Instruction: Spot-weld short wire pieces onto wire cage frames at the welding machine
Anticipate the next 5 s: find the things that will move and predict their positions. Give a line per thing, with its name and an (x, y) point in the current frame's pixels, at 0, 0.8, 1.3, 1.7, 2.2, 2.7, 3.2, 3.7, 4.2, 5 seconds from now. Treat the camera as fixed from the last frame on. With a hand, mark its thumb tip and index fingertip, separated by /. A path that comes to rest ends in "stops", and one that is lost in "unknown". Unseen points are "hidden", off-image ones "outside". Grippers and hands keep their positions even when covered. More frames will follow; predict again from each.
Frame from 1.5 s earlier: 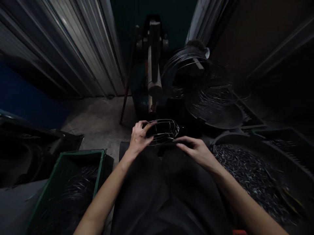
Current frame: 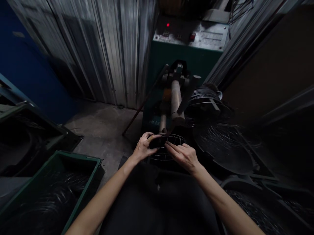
round wire cage frame: (167, 148) (163, 146) (154, 162) (159, 160) (166, 157) (176, 161) (173, 161) (170, 155) (170, 149) (168, 147)
short wire piece: hidden hidden hidden hidden hidden hidden (172, 153) (167, 147) (169, 143) hidden
left hand: (157, 148)/(160, 136) (151, 148)/(146, 133) (143, 170)/(135, 157) unknown
right hand: (173, 147)/(165, 145) (193, 183)/(192, 174) (187, 204)/(190, 192) outside/(206, 230) (253, 226)/(256, 228) (271, 231)/(267, 234) (179, 164)/(172, 155) (174, 156)/(165, 151) (175, 153)/(166, 148) (187, 162)/(180, 153)

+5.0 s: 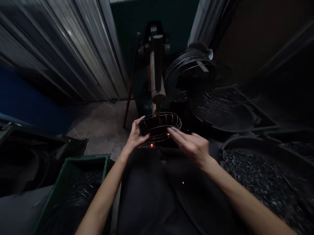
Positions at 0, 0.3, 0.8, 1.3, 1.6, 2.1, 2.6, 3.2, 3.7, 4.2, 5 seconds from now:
round wire cage frame: (160, 127) (157, 129) (160, 136) (162, 138) (167, 137) (165, 137) (164, 137) (162, 135) (161, 129) (159, 126) (159, 126)
short wire piece: hidden hidden hidden hidden hidden (198, 165) (165, 129) (162, 129) (160, 123) (157, 122) (158, 119)
left hand: (149, 132)/(143, 115) (146, 136)/(141, 122) (148, 139)/(142, 125) (149, 141)/(146, 124) (155, 142)/(153, 127) (154, 140)/(154, 126) (156, 140)/(158, 126) (152, 139)/(153, 125) (152, 135)/(151, 121) (150, 132)/(150, 119) (148, 132)/(145, 118)
right hand: (182, 137)/(173, 129) (233, 179)/(233, 180) (255, 191)/(252, 187) (258, 193)/(256, 191) (257, 176)/(252, 173) (205, 166)/(203, 164) (170, 137)/(164, 129) (166, 135)/(161, 132) (167, 129)/(158, 128) stops

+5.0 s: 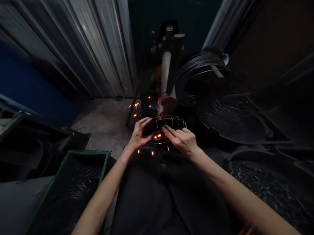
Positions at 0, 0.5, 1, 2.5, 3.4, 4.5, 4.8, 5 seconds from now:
round wire cage frame: (164, 130) (165, 138) hidden (165, 140) (165, 134) (166, 136) stops
short wire piece: hidden hidden hidden (163, 136) (165, 128) hidden hidden hidden
left hand: (152, 135)/(150, 121) (151, 140)/(143, 126) unknown
right hand: (171, 133)/(163, 130) (238, 193)/(248, 202) (286, 208)/(278, 206) (167, 140)/(163, 138) (170, 134)/(164, 134) (234, 187)/(235, 188) (241, 194)/(245, 200) (261, 201)/(259, 200)

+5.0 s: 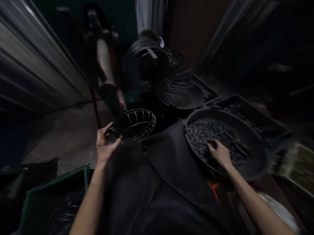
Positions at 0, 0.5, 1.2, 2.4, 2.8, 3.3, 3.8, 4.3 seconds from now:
round wire cage frame: (132, 127) (139, 127) (130, 127) (127, 126) (134, 135) (134, 136) (133, 139) (129, 130)
short wire piece: hidden (163, 135) (125, 120) hidden hidden hidden hidden hidden
short wire piece: hidden hidden hidden hidden hidden hidden (135, 137) (125, 126)
left hand: (122, 137)/(112, 124) (129, 133)/(127, 120) (123, 134)/(116, 119) (118, 137)/(101, 126) (122, 145)/(114, 132) (127, 143)/(123, 131) (128, 145)/(129, 132) (121, 138)/(118, 124)
right hand: (208, 143)/(207, 143) (163, 136)/(162, 134) (136, 125)/(125, 127) (195, 144)/(199, 145) (217, 153)/(212, 154) (184, 147)/(180, 143) (136, 140)/(136, 137) (134, 129)/(125, 130)

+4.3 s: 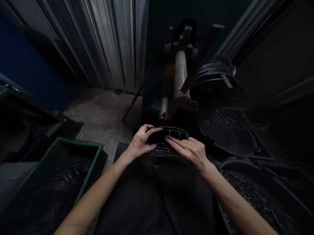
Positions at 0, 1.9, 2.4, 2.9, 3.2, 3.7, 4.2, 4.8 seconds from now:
round wire cage frame: (168, 141) hidden hidden (172, 146) (172, 144) (168, 135) (166, 129) (166, 129)
short wire piece: hidden hidden hidden (172, 142) (169, 138) (166, 131) (165, 124) (166, 124)
right hand: (174, 143)/(166, 139) (237, 207)/(241, 208) (224, 179)/(220, 168) (174, 149)/(171, 141) (177, 145)/(168, 141) (172, 138)/(164, 136) (170, 132)/(163, 130) (170, 131)/(165, 129)

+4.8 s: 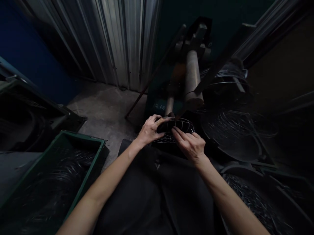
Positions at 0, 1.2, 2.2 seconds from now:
round wire cage frame: (174, 131) (173, 151) (179, 166)
left hand: (163, 132)/(169, 120) (160, 155)/(158, 135) (168, 164)/(171, 152)

